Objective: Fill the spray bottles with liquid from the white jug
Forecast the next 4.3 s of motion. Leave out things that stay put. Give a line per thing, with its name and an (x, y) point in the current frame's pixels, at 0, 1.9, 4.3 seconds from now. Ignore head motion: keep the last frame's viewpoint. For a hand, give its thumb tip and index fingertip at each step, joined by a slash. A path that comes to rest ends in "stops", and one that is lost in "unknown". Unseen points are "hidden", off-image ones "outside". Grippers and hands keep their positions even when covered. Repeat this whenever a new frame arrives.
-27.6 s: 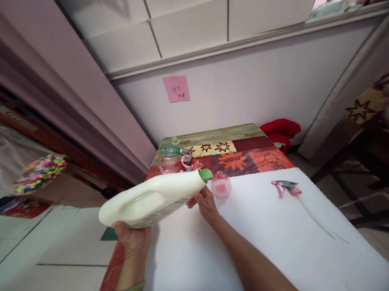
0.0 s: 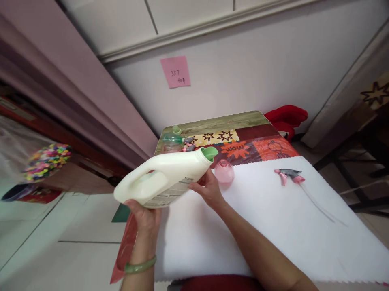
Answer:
white jug with green spout: (165, 179) (169, 173) (149, 184)
pink and grey spray head with tube: (290, 175) (284, 173) (372, 95)
left hand: (127, 200)/(145, 174) (151, 178)/(147, 162) (231, 181)/(217, 165)
right hand: (188, 184)/(194, 168) (282, 169)/(286, 171) (351, 111)/(329, 123)

